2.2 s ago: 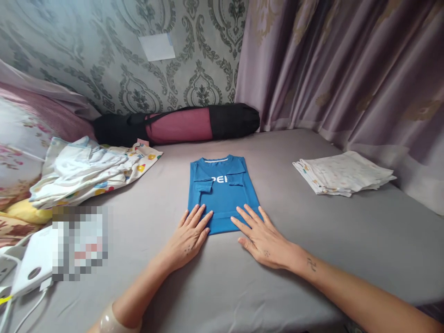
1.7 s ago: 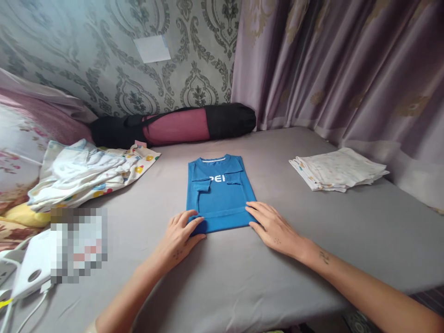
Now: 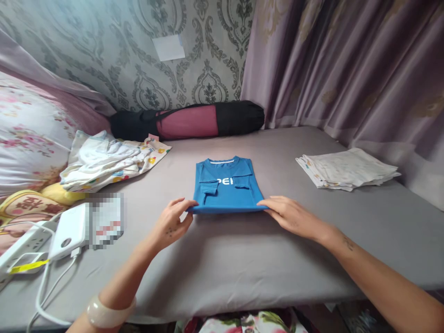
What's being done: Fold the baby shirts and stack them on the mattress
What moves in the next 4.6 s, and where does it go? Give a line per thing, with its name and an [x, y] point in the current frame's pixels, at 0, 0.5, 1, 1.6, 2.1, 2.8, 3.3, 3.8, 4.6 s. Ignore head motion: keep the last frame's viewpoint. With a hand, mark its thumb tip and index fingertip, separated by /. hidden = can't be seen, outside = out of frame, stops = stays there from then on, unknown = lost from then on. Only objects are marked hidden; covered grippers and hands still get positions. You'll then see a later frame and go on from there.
blue baby shirt: [226, 186] [226, 178] [226, 171] stops
left hand: [189, 212]/[199, 207] [197, 173]/[200, 172] [199, 163]/[201, 161] [201, 163]/[201, 163] [200, 163]/[198, 164] [223, 169]/[219, 162] [222, 168]/[217, 161] [221, 169]/[214, 162] [206, 167]/[202, 162]
right hand: [269, 209]/[256, 208] [252, 169]/[253, 174] [247, 158]/[248, 160] [249, 158]/[250, 160] [248, 158]/[250, 159] [226, 170]/[224, 162] [229, 167]/[228, 159] [231, 167]/[231, 160] [238, 164]/[242, 158]

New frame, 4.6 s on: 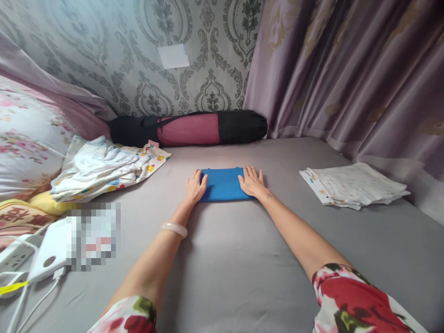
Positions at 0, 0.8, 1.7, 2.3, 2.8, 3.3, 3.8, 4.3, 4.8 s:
left hand: [206, 177]/[202, 171] [201, 186]/[201, 179] [193, 185]/[197, 179] [184, 186]/[189, 178] [184, 184]/[188, 178] [193, 183]/[196, 177] [207, 189]/[210, 182] [213, 192]/[212, 182] [213, 193]/[212, 183]
right hand: [240, 176]/[244, 168] [220, 181]/[225, 172] [206, 179]/[211, 172] [195, 179]/[200, 170] [193, 184]/[197, 174] [200, 180]/[202, 171] [211, 180]/[212, 172] [226, 179]/[228, 171] [233, 175]/[235, 167]

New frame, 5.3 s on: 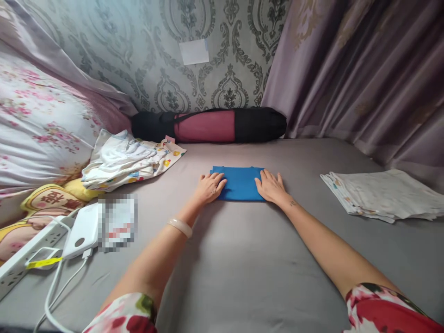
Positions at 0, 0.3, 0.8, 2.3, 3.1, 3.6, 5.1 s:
left hand: [225, 182]/[225, 176] [220, 170]/[222, 169] [219, 172]/[221, 169] [215, 191]/[228, 184] [240, 183]/[238, 174] [236, 179]/[231, 171] [219, 182]/[218, 174]
right hand: [257, 178]/[260, 173] [259, 170]/[259, 169] [258, 171]/[257, 169] [275, 194]/[262, 187] [242, 185]/[239, 175] [246, 182]/[245, 172] [243, 179]/[249, 171]

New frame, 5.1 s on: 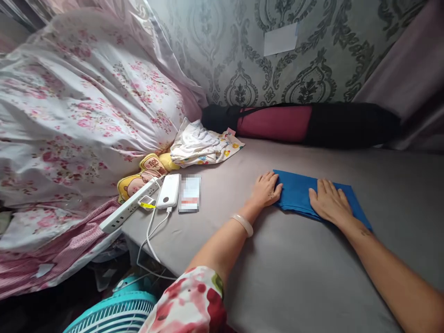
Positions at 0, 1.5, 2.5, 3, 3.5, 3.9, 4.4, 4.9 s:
blue baby shirt: [314, 197] [314, 197] [311, 198] [310, 198] [316, 199] [369, 210] outside outside
left hand: [283, 185]/[280, 176] [270, 173]/[274, 172] [281, 187]/[281, 180] [274, 184]/[266, 186] [280, 184]/[272, 183] [327, 181]/[313, 181] outside outside
right hand: [312, 188]/[320, 181] [273, 182]/[275, 173] [347, 195]/[343, 186] [352, 204]/[351, 208] [352, 204]/[362, 208] [408, 214]/[421, 224] outside outside

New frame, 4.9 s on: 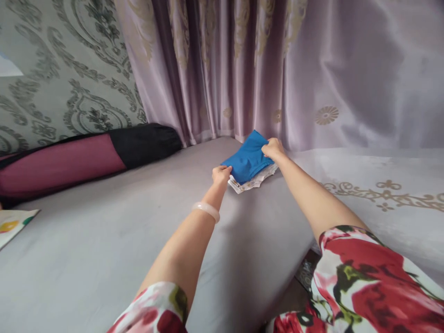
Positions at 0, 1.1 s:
blue baby shirt: [248, 157] [259, 161]
left hand: [231, 167]/[232, 169] [140, 214]/[142, 211]
right hand: [263, 148]/[263, 147] [234, 162]/[236, 159]

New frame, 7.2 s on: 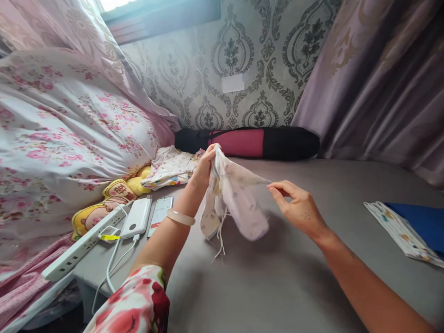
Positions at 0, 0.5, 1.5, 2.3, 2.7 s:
white printed baby wrap shirt: [232, 194] [244, 204] [297, 219] [303, 221] [263, 193]
left hand: [221, 148]/[218, 149] [245, 165]/[241, 168] [279, 218]/[272, 213] [247, 193]/[247, 192] [242, 149]/[237, 143]
right hand: [272, 189]/[269, 191] [264, 177]/[262, 181] [313, 183]/[314, 191] [335, 186]/[335, 187] [375, 156]/[355, 153]

